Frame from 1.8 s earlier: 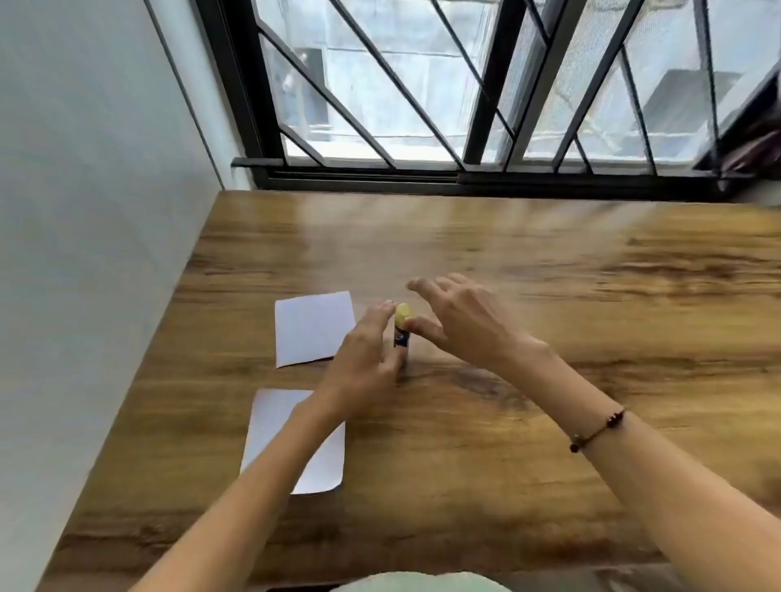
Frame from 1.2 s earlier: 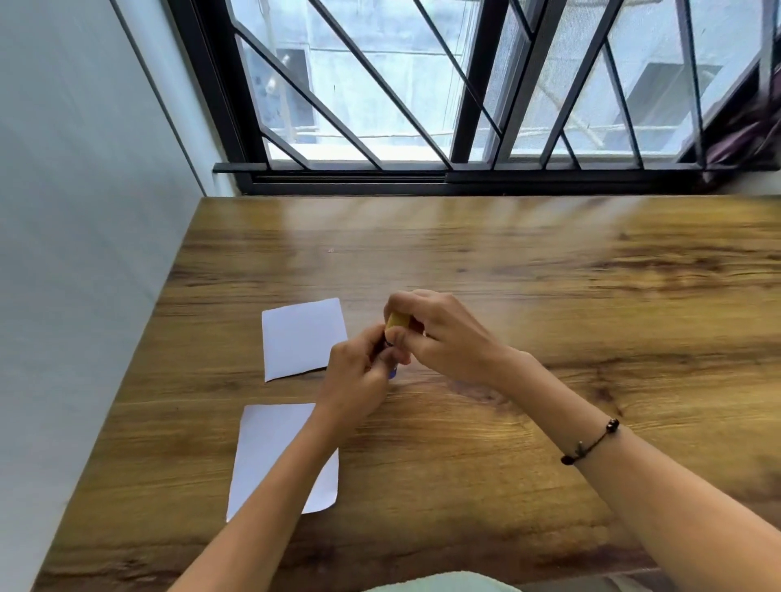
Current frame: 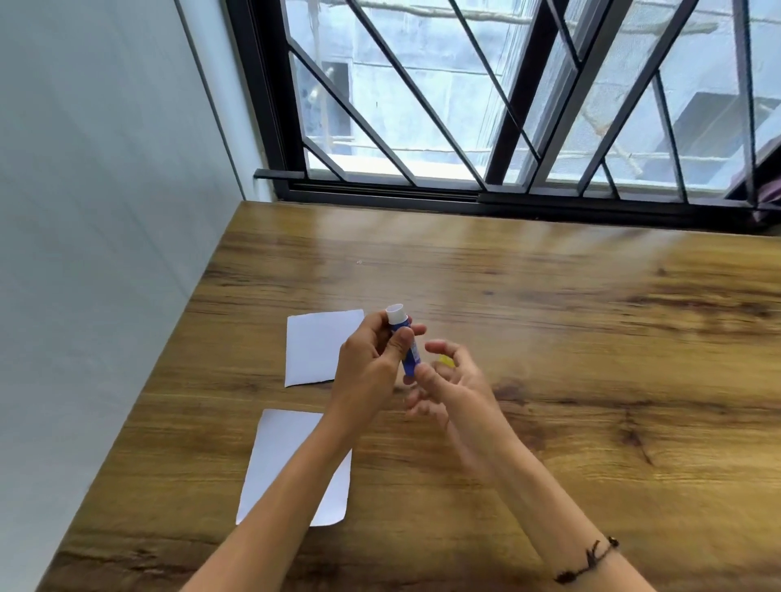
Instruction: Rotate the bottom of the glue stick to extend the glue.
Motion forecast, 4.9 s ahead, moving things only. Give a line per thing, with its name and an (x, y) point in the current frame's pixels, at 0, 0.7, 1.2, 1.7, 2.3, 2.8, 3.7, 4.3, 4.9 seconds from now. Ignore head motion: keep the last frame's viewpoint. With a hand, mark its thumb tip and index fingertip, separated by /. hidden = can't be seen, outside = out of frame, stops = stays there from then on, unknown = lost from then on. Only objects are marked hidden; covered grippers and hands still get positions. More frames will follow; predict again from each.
left hand: (410, 326)/(417, 318) (409, 334)/(417, 329) (403, 338)/(411, 334) (407, 336)/(413, 333) (407, 344)/(411, 340) (403, 346)/(409, 339) (412, 348)/(420, 344) (405, 348)/(415, 345) (404, 348)/(411, 345)
right hand: (411, 367)/(417, 346) (417, 355)/(393, 353) (412, 360)/(389, 358) (419, 358)/(389, 370) (420, 366)/(395, 378) (416, 365)/(394, 378) (425, 370)/(401, 377) (411, 374)/(390, 365) (405, 377)/(392, 366)

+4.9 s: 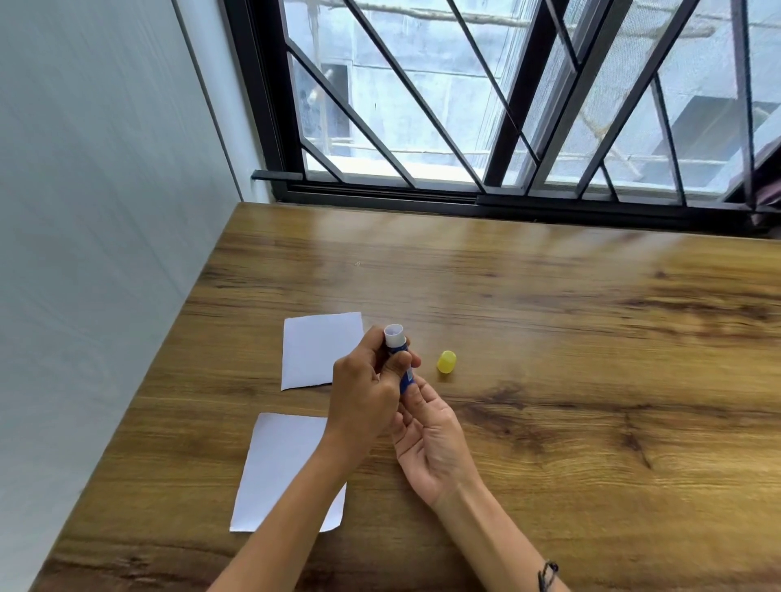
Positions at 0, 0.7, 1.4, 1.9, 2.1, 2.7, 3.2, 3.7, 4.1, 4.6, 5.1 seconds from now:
blue glue stick: (400, 358) (404, 359) (395, 354) (396, 355) (395, 357) (395, 355) (396, 357) (398, 358) (398, 356) (395, 354) (426, 302)
left hand: (402, 351)/(409, 349) (404, 353)/(411, 351) (395, 345)/(405, 340) (395, 346)/(406, 340) (395, 349)/(405, 342) (398, 346)/(407, 340) (399, 348)/(406, 341) (402, 350)/(408, 343) (401, 348)/(407, 341) (397, 342)/(405, 343) (339, 348)/(357, 320)
right hand: (403, 381)/(390, 370) (417, 375)/(384, 377) (407, 376)/(389, 373) (408, 378)/(385, 378) (410, 373)/(383, 381) (406, 373)/(387, 365) (405, 383)/(391, 368) (407, 379)/(392, 376) (402, 381)/(388, 371) (401, 385)/(394, 361) (428, 300)/(430, 297)

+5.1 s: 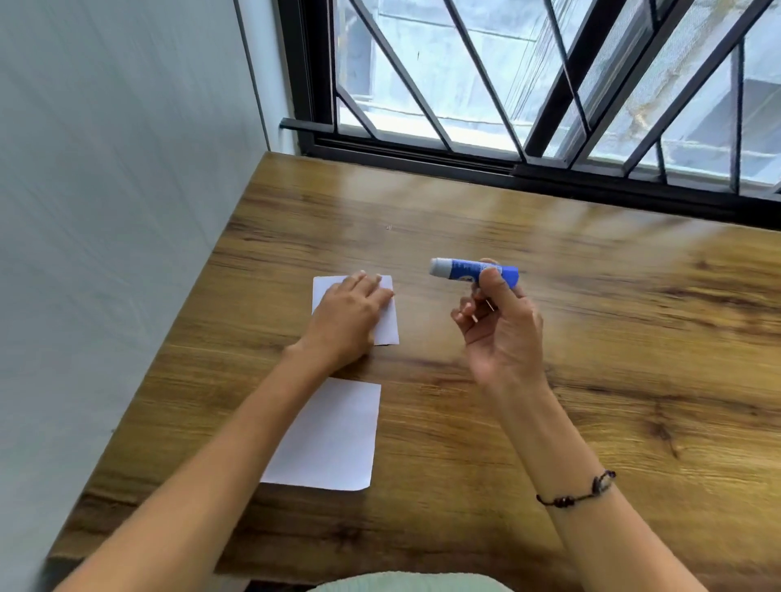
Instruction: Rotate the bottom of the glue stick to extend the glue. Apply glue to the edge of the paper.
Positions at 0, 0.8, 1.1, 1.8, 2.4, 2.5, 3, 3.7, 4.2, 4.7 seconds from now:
blue glue stick: (475, 272) (420, 252) (415, 255) (419, 263) (434, 286) (436, 289) (463, 284) (432, 271) (424, 264) (427, 279)
white paper square: (359, 311) (392, 316) (392, 317) (391, 317) (392, 309) (392, 307) (383, 318) (397, 339) (400, 333) (399, 333)
left hand: (369, 313)/(388, 286) (404, 321)/(403, 283) (404, 321)/(403, 280) (401, 321)/(401, 277) (402, 314)/(401, 279) (402, 312)/(401, 277) (405, 304)/(381, 290) (419, 334)/(409, 306) (421, 332)/(408, 304) (421, 332)/(404, 311)
right hand: (477, 270)/(478, 267) (412, 247)/(423, 239) (406, 249)/(417, 240) (410, 260)/(421, 251) (425, 282)/(435, 269) (428, 286)/(439, 274) (453, 279)/(466, 274) (423, 267)/(434, 259) (414, 261)/(425, 249) (416, 277)/(426, 262)

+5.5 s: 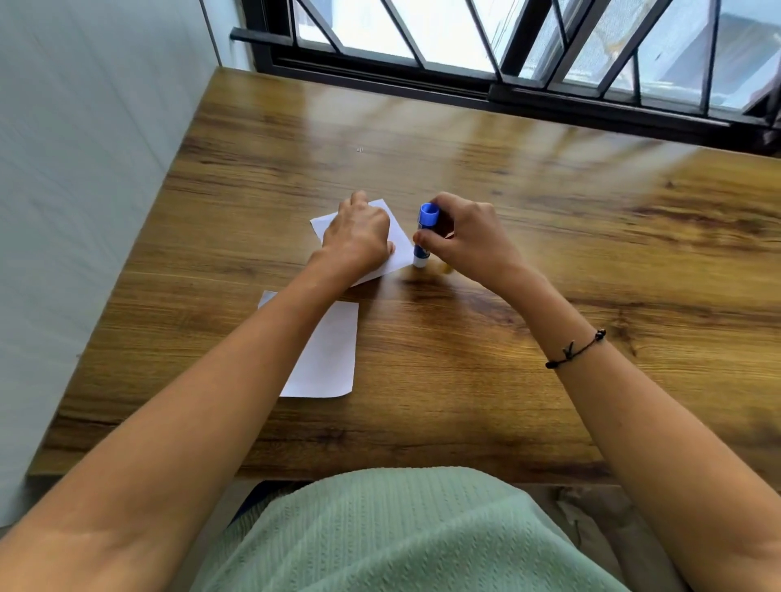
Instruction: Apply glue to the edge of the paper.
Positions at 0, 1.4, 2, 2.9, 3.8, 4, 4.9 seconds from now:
blue glue stick: (425, 234) (411, 194) (425, 220) (441, 218) (417, 194) (417, 193) (425, 226)
white paper square: (366, 242) (390, 269) (389, 263) (374, 246) (383, 259) stops
left hand: (394, 239)/(372, 224) (402, 249)/(393, 233) (404, 251)/(390, 237) (391, 232)/(369, 215) (410, 263)/(398, 234) (411, 264)/(399, 231) (410, 262)/(393, 241)
right hand: (417, 232)/(425, 220) (401, 188)/(412, 175) (417, 216)/(428, 204) (434, 215)/(445, 210) (408, 189)/(420, 179) (407, 189)/(419, 180) (417, 220)/(428, 206)

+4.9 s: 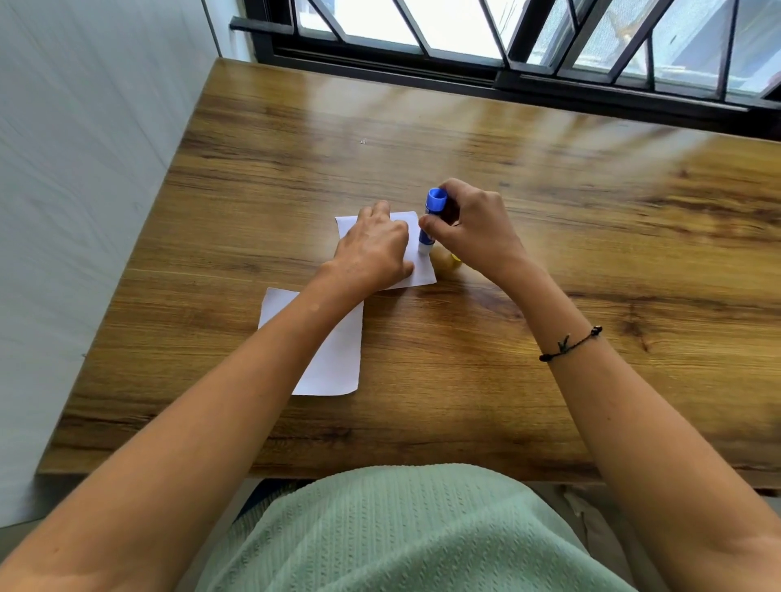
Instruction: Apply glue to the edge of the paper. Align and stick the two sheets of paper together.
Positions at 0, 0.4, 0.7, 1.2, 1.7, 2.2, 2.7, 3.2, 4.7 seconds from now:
blue glue stick: (431, 220) (437, 243) (439, 252) (483, 226) (478, 258) (471, 257) stops
white paper square: (388, 251) (388, 253) (386, 252) (324, 309) stops
white paper square: (315, 344) (315, 344) (315, 344) (315, 344) (315, 344) (315, 344) (315, 344) (311, 347) (338, 275)
left hand: (415, 257)/(397, 235) (415, 258)/(398, 236) (418, 259)/(399, 235) (419, 265)/(397, 237) (418, 265)/(396, 235) (417, 266)/(396, 235) (397, 265)/(393, 235) (371, 262)/(376, 239) (260, 280)/(265, 254)
right hand: (422, 214)/(433, 200) (429, 239)/(437, 227) (429, 247)/(439, 234) (469, 238)/(500, 233) (463, 261)/(480, 241) (460, 268)/(479, 244) (386, 291)/(392, 290) (322, 327)/(353, 294) (365, 224)/(351, 230)

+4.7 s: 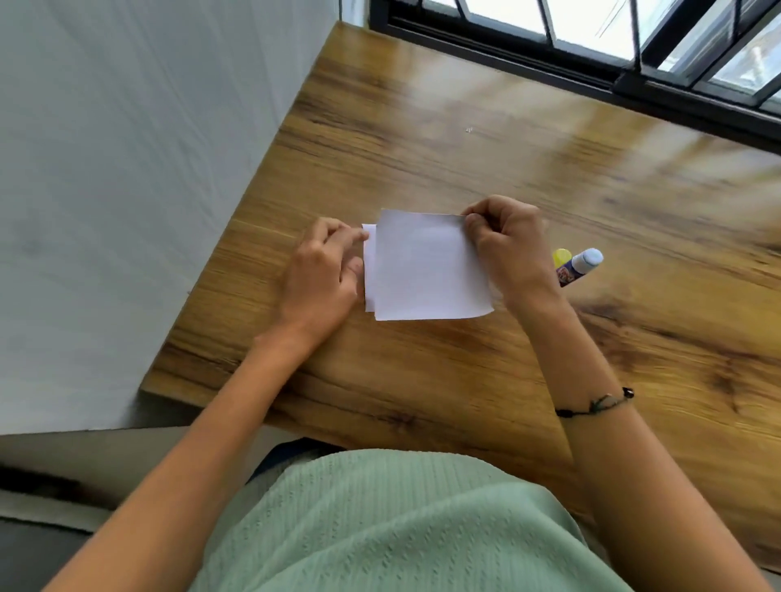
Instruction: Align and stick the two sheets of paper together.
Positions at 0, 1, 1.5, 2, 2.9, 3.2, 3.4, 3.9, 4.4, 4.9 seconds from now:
white paper square: (430, 265) (416, 255) (416, 254) (416, 255) (415, 255) (414, 259) (414, 260) (411, 262) stops
left hand: (353, 255)/(361, 230) (361, 249)/(368, 225) (359, 250)/(366, 227) (362, 250)/(366, 225) (354, 245)/(362, 218) (368, 252)/(364, 214) (370, 261)/(365, 219) (371, 257)/(363, 230) (359, 280)/(362, 231) (361, 282)/(362, 233)
right hand: (467, 219)/(451, 222) (447, 215)/(429, 217) (446, 214)/(428, 217) (443, 215)/(425, 217) (442, 213)/(425, 218) (444, 213)/(423, 217) (445, 212)/(425, 217) stops

